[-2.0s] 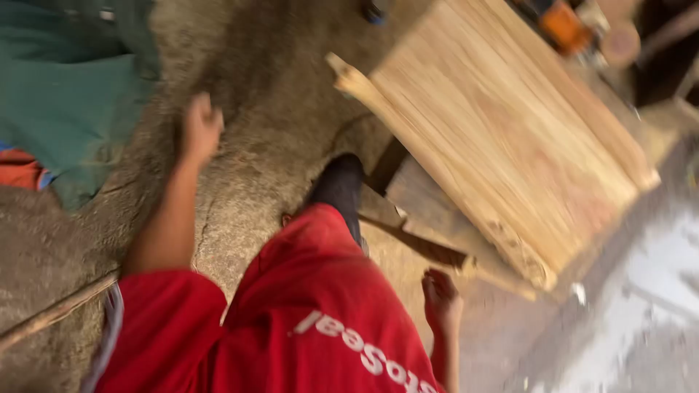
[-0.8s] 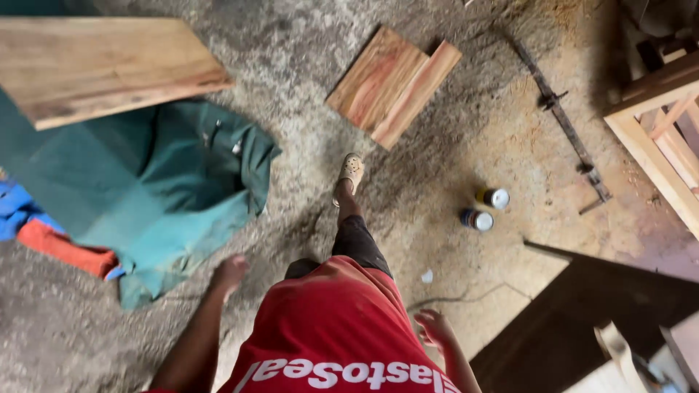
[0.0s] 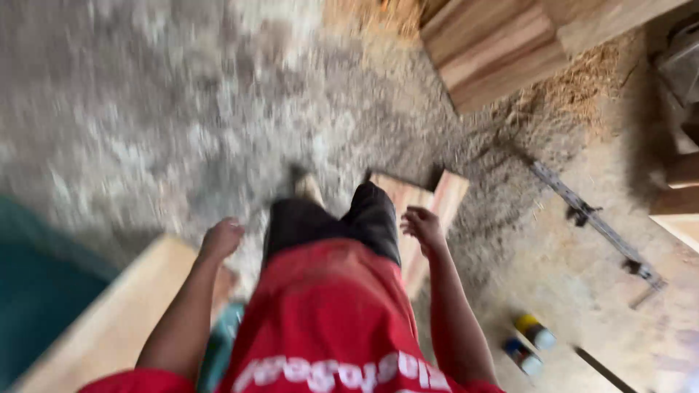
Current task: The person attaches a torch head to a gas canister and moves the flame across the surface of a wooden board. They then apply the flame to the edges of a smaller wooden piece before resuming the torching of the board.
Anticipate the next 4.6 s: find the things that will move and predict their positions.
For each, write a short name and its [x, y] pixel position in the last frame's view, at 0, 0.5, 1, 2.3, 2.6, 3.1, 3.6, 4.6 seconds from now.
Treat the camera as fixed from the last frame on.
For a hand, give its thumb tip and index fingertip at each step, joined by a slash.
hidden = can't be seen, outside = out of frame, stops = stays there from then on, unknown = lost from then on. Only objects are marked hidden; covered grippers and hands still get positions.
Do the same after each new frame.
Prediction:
butane gas canister: hidden [323, 81] hidden [441, 255] [441, 262] [468, 264] [468, 302] outside
black torch head with orange knob: hidden [365, 120] [401, 118] [425, 267] [423, 271] [436, 272] [461, 313] outside
left hand: [244, 228]/[237, 224] [308, 135]/[299, 119] unknown
right hand: [408, 215]/[406, 210] [371, 163]/[369, 174] [403, 110]/[403, 119] [430, 277]/[437, 278] [428, 281]/[433, 281] [441, 281]/[441, 277] [463, 325]/[464, 325] outside

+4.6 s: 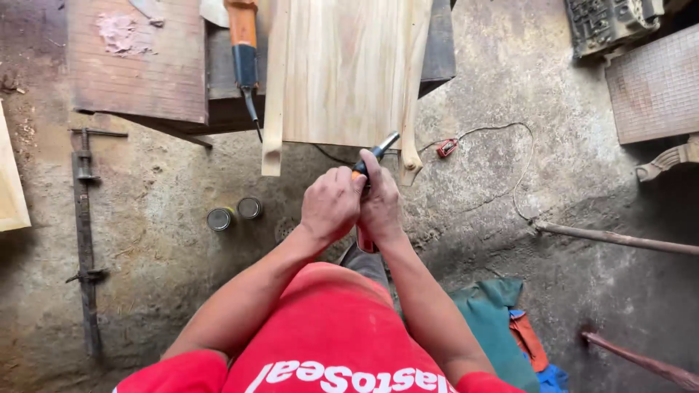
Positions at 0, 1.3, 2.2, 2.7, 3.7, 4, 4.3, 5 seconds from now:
butane gas canister: [367, 229] [378, 200] [392, 149] [398, 140] [442, 81] [452, 61] [470, 16] outside
black torch head with orange knob: [370, 159] [337, 139] [369, 110] [367, 112] [412, 28] outside outside outside
left hand: [365, 175]/[352, 179] [339, 168]/[328, 147] [357, 150]/[329, 127] [351, 184]/[322, 164] [369, 211]/[335, 168] [370, 210]/[336, 167] stops
right hand: [356, 175]/[368, 148] [332, 179]/[330, 132] [382, 164]/[394, 125] [393, 159]/[398, 117] [428, 95]/[440, 49] [436, 72]/[447, 27] [451, 33]/outside outside

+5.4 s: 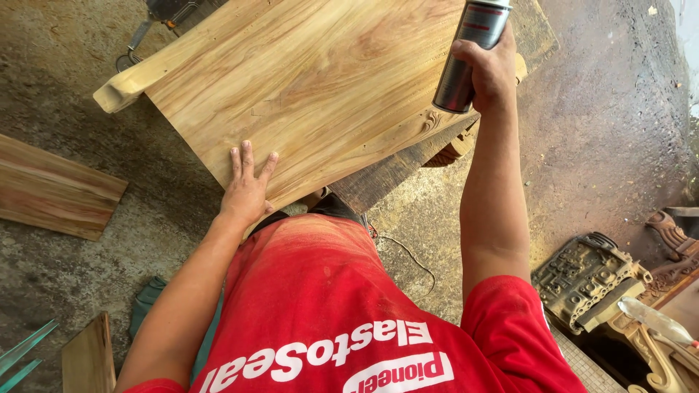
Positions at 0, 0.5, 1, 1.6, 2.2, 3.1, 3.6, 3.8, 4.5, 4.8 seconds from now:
butane gas canister: [471, 55] [437, 47] [413, 75] [459, 43] [442, 44] [339, 118] [290, 180] [288, 203] [236, 259] [218, 256]
black torch head with orange knob: [484, 16] [448, 1] outside outside outside [302, 45] [243, 122] [246, 143] [236, 189] [220, 188]
wooden panel with carved legs: [328, 82] [328, 82] [328, 82] [328, 82] [328, 82] [328, 82] [328, 82] [328, 82] [282, 114] [264, 126]
left hand: [271, 208]/[275, 153] [270, 208]/[275, 154] [266, 213]/[274, 158] [264, 211]/[273, 155] [266, 211]/[274, 154] [265, 211]/[269, 153] [260, 252]/[233, 217] [251, 256]/[231, 224] [209, 199]/[210, 196] [203, 245]/[202, 246]
right hand: [456, 48]/[476, 18] [419, 46]/[434, 9] [396, 76]/[407, 42] [444, 38]/[462, 7] [424, 42]/[438, 4] [323, 127]/[326, 95] [281, 193]/[278, 162] [274, 212]/[273, 180] [220, 263]/[240, 227] [198, 257]/[226, 223]

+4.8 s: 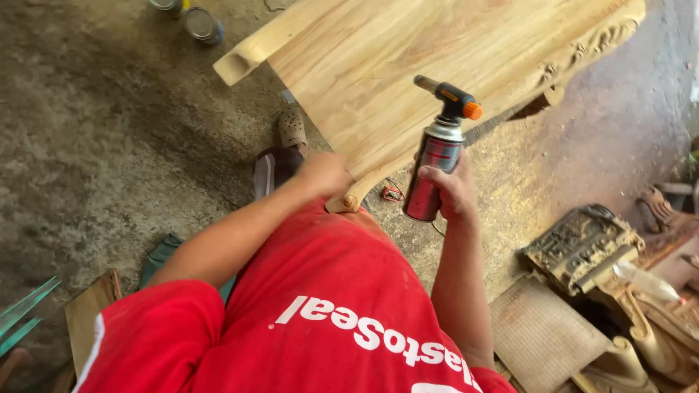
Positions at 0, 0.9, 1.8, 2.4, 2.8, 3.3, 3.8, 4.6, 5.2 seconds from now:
butane gas canister: [433, 171] [379, 127] [428, 148] [453, 157] [494, 149] [531, 140] [565, 107] [604, 76] [617, 32]
black torch head with orange knob: [452, 98] [370, 48] [437, 80] [466, 95] [525, 88] [572, 82] [610, 45] [645, 7] hidden
wooden panel with carved legs: [431, 52] [427, 23] [425, 53] [416, 69] [400, 62] stops
left hand: [358, 176]/[348, 180] [398, 244]/[425, 234] [259, 68]/[269, 21] [279, 65]/[281, 13] [384, 107]/[369, 56] [392, 103]/[381, 52] [438, 52]/outside [420, 67]/[402, 13] [417, 70]/[400, 18]
right hand: [422, 171]/[431, 141] [367, 135]/[374, 103] [414, 153]/[425, 120] [440, 159]/[451, 126] [482, 147]/[497, 121] [522, 136]/[539, 115] [559, 103]/[572, 83] [600, 70]/[608, 48] [614, 22]/[621, 7]

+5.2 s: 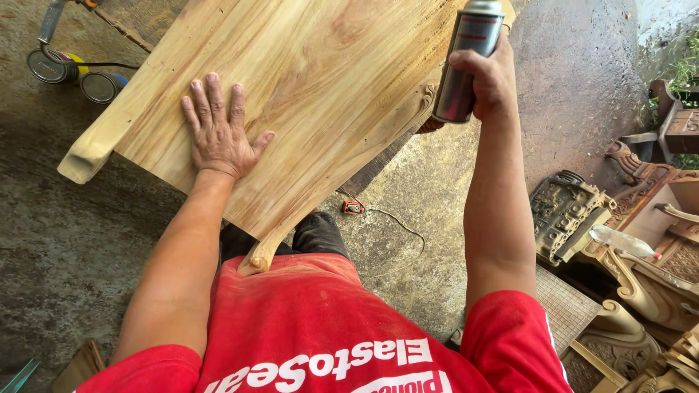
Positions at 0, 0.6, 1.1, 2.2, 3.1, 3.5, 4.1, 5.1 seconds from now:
butane gas canister: [467, 63] [499, 55] [503, 92] [390, 204] [318, 255] [421, 237] [295, 174] [272, 123]
black torch head with orange knob: hidden hidden [539, 12] [402, 141] [309, 196] [480, 200] [299, 111] [259, 50]
wooden panel with carved legs: [300, 87] [300, 87] [300, 87] [300, 87] [294, 87] [294, 69] [16, 137] [40, 106]
left hand: [270, 132]/[236, 82] [269, 134]/[236, 84] [268, 132]/[233, 84] [258, 125]/[220, 78] [248, 230]/[228, 221] [248, 276]/[225, 256] outside outside
right hand: [455, 58]/[471, 31] [490, 48]/[505, 18] [491, 89]/[506, 63] [374, 207]/[394, 172] [302, 264]/[318, 227] [403, 242]/[429, 210] [284, 190]/[295, 141] [255, 138]/[270, 84]

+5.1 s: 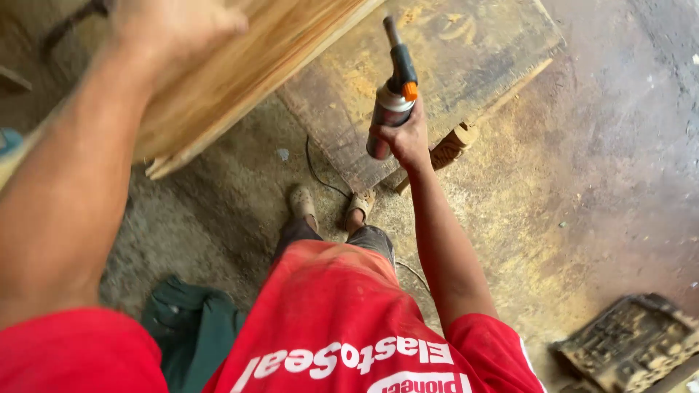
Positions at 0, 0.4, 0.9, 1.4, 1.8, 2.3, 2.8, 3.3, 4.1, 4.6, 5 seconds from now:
butane gas canister: [388, 122] [407, 170] [423, 171] [426, 153] [417, 135] [449, 116] [461, 77] [459, 56] [500, 46] [527, 125] [519, 147]
black torch head with orange knob: [401, 66] [425, 126] [448, 119] [460, 95] [454, 69] [477, 42] outside outside outside [542, 50] [533, 75]
wooden panel with carved legs: [240, 66] [285, 87] [314, 79] [319, 69] [335, 66] [337, 72] [335, 89] stops
left hand: [242, 44]/outside [292, 63]/outside outside outside outside [324, 6]/outside [323, 110]/[305, 76] [327, 118]/[309, 84] [327, 118]/[309, 85] [328, 114]/[311, 82] [328, 111]/[309, 81]
right hand: [372, 129]/[396, 94] [393, 177]/[420, 143] [408, 182]/[431, 151] [412, 157]/[435, 128] [405, 135]/[427, 109] [435, 115]/[459, 85] [447, 79]/[462, 45] [444, 59]/[457, 27] [487, 45]/[503, 13] [516, 128]/[529, 96] [504, 148]/[520, 118]

